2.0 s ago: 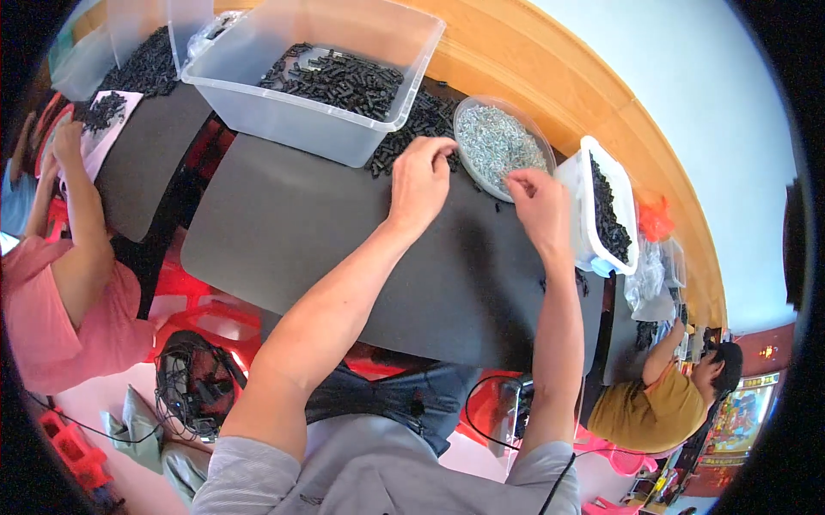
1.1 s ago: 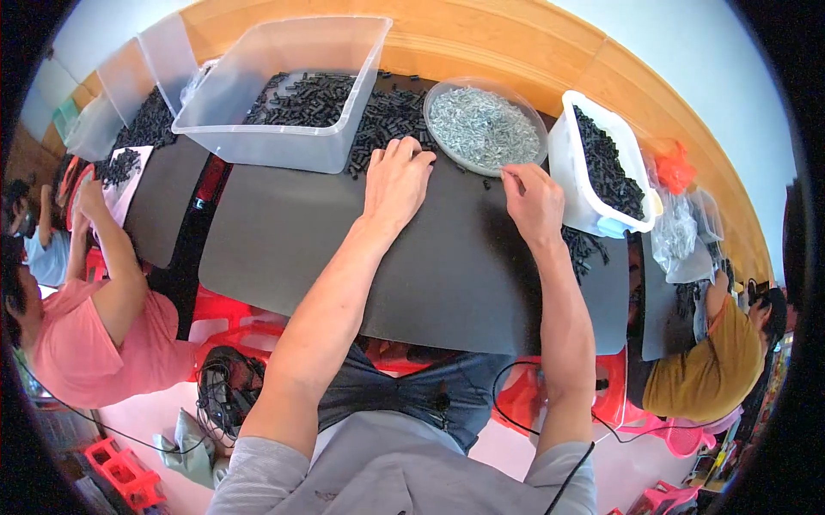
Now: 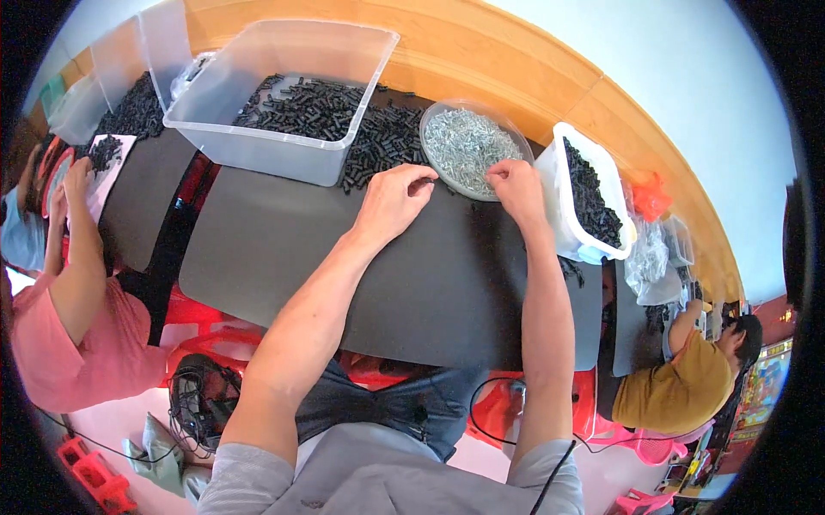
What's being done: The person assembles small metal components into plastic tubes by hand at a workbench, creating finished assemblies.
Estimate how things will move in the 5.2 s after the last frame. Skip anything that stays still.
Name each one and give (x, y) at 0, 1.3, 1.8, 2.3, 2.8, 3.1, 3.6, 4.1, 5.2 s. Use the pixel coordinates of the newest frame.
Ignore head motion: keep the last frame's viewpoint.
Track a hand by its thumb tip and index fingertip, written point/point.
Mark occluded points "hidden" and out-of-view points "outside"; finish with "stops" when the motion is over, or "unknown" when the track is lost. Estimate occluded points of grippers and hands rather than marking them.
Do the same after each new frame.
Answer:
black plastic tube: (427, 182) (440, 181) (435, 169) (439, 172) (441, 175) (438, 169) (448, 175) (452, 181) (440, 179)
small black plastic piece: (473, 206) (473, 206) (473, 206) (473, 206) (473, 206) (473, 206) (476, 209) (460, 176) (444, 177)
left hand: (428, 186)/(430, 173) (441, 188)/(441, 176) (427, 169)/(433, 163) (435, 175)/(438, 167) (442, 179)/(442, 173) (438, 174)/(440, 166) (445, 182)/(449, 173) (448, 186)/(451, 180) (443, 187)/(441, 164)
right hand: (491, 175)/(492, 169) (457, 177)/(454, 174) (453, 174)/(451, 171) (456, 171)/(453, 166) (453, 177)/(452, 168) (480, 187)/(479, 185) (478, 209)/(488, 208) (467, 172)/(462, 165) (452, 176)/(448, 167)

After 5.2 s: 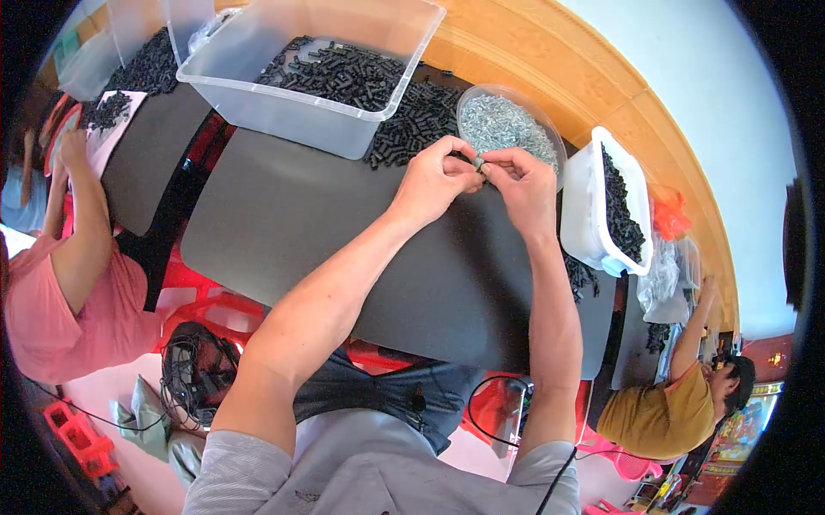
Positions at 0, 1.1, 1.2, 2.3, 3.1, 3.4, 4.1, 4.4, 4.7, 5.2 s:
left hand: (477, 175)/(477, 150) (485, 188)/(489, 162) (486, 188)/(489, 162) (466, 164)/(466, 137) (417, 123)/(426, 115) (433, 131)/(439, 123) (466, 150)/(467, 149) (464, 149)/(469, 150) (462, 148)/(466, 146) (438, 134)/(442, 130)
right hand: (488, 165)/(485, 156) (489, 174)/(485, 186) (488, 175)/(483, 186) (485, 139)/(485, 141) (462, 161)/(462, 154) (462, 167)/(464, 166) (533, 146)/(529, 139) (542, 163)/(537, 158) (538, 167)/(531, 157) (516, 156)/(512, 155)

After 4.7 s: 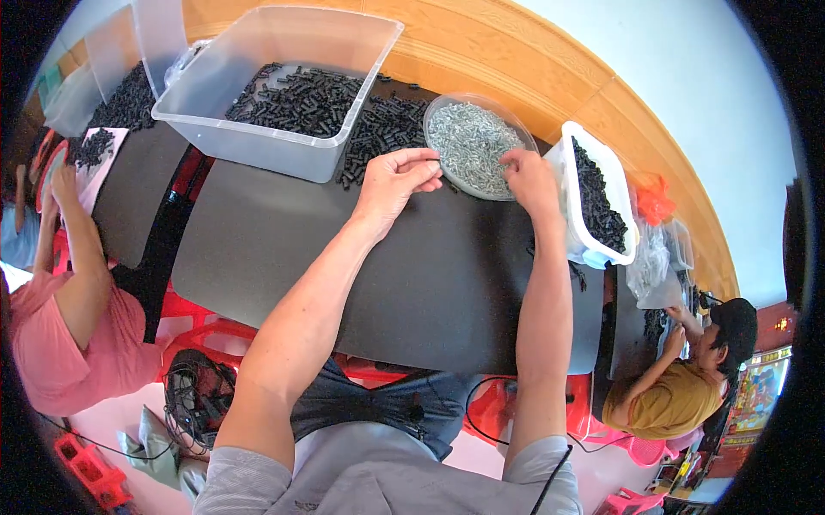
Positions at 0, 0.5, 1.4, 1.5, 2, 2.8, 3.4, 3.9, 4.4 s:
black plastic tube: (438, 158) hidden hidden hidden (400, 153) (445, 181) (447, 179) (447, 186) (453, 188)
small metal spring: hidden hidden hidden hidden hidden (456, 167) (453, 177) (451, 175) (453, 184)
left hand: (431, 160)/(436, 157) (406, 149)/(411, 144) (378, 141)/(379, 131) (380, 143)/(381, 135) (401, 158)/(399, 149) (446, 189)/(444, 179) (446, 184)/(446, 175) (446, 191)/(443, 165) (443, 192)/(439, 179)
right hand: (512, 169)/(504, 160) (489, 161)/(486, 161) (474, 136)/(477, 129) (473, 137)/(477, 131) (472, 147)/(475, 138) (465, 170)/(457, 166) (459, 179)/(452, 173) stops

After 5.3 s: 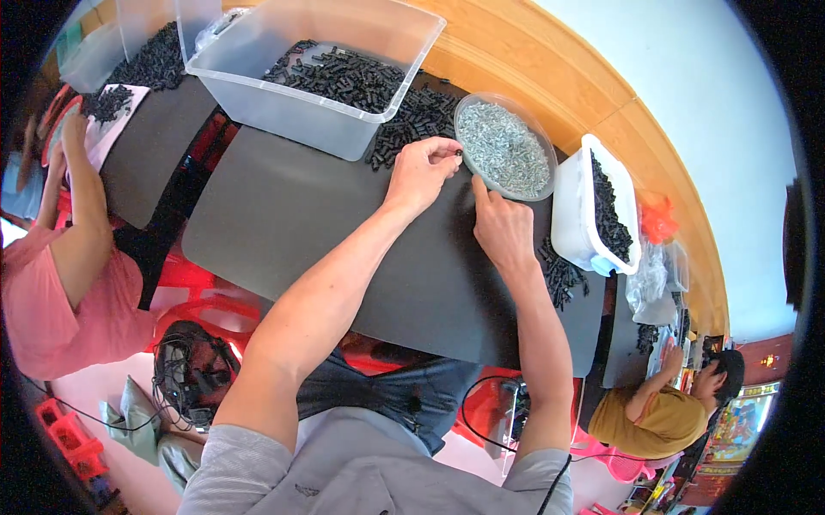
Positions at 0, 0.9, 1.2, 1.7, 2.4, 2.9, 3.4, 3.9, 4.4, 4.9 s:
black plastic tube: (459, 152) (467, 163) (472, 167) (476, 171) stops
small black plastic piece: hidden (481, 179) (480, 161) (481, 166) (475, 170) stops
left hand: (457, 159)/(458, 150) (462, 169)/(463, 159) (469, 174)/(470, 166) (472, 172)/(472, 167) (469, 174)/(470, 169) (466, 176)/(467, 170) (476, 191)/(479, 160) (479, 193)/(484, 167) (479, 186)/(482, 162) (481, 183)/(482, 153)
right hand: (486, 207)/(481, 188) (484, 181)/(486, 175) (491, 161)/(488, 155) (492, 165)/(486, 158) (483, 168)/(480, 160) (481, 168)/(478, 162) (485, 169)/(489, 155) (488, 175)/(483, 162) (476, 177)/(469, 183) (477, 166)/(465, 169)

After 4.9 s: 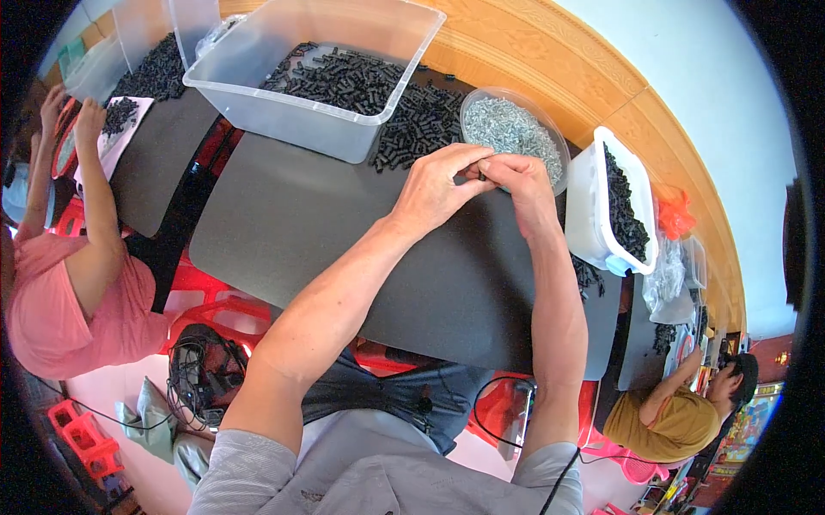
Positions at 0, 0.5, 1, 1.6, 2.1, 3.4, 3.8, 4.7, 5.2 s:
black plastic tube: (481, 175) (482, 172) (474, 177) (388, 30) hidden hidden hidden hidden hidden
small black plastic piece: (481, 170) (482, 169) (446, 106) (390, 27) hidden hidden hidden hidden hidden
handful of black plastic pieces: hidden hidden hidden hidden hidden (598, 174) (609, 171) (499, 181) (479, 206)
left hand: (489, 182)/(489, 150) (488, 183)/(487, 159) (481, 184)/(485, 155) (477, 184)/(480, 176) (476, 198)/(478, 193) (472, 192)/(476, 183) (460, 181)/(465, 174) (454, 160)/(467, 158) (465, 168)/(478, 167)
right hand: (484, 164)/(472, 168) (489, 167)/(476, 178) (481, 172)/(475, 183) (459, 52)/(457, 37) (547, 224)/(547, 213) (589, 180)/(587, 162) (600, 172)/(604, 173) (481, 181)/(483, 169) (468, 204)/(473, 188)

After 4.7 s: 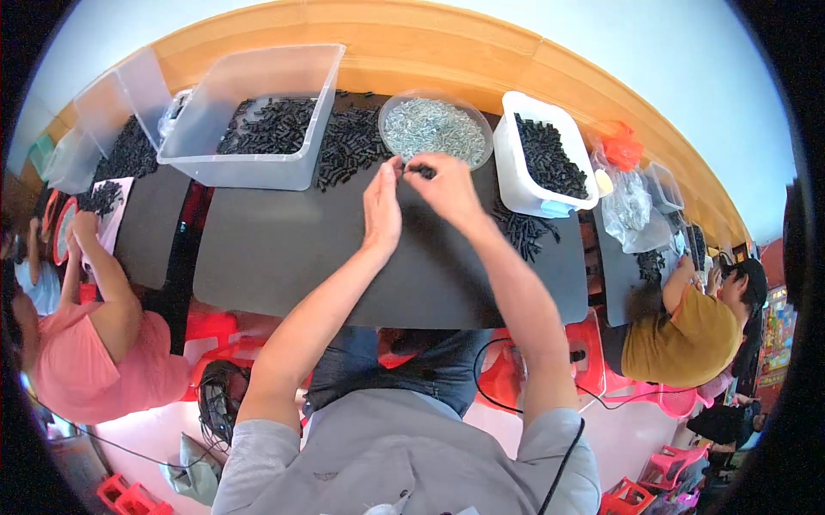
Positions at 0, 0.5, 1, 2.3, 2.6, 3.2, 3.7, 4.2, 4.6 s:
handful of black plastic pieces: (421, 170) (413, 195) (418, 197) (429, 204) stops
left hand: (382, 164)/(398, 159) (392, 168)/(409, 164) (384, 166)/(403, 159) (398, 155)/(395, 137) (369, 147)/(370, 133) (368, 136)/(373, 131) (372, 153)/(387, 142) (378, 155)/(394, 146) (398, 169)/(406, 161)
right hand: (409, 175)/(410, 165) (408, 196)/(407, 183) (410, 199)/(410, 179) (476, 184)/(469, 179) (447, 177)/(446, 172) (457, 173)/(456, 173) (469, 177)/(462, 176) (474, 184)/(472, 185) (458, 182)/(465, 181)

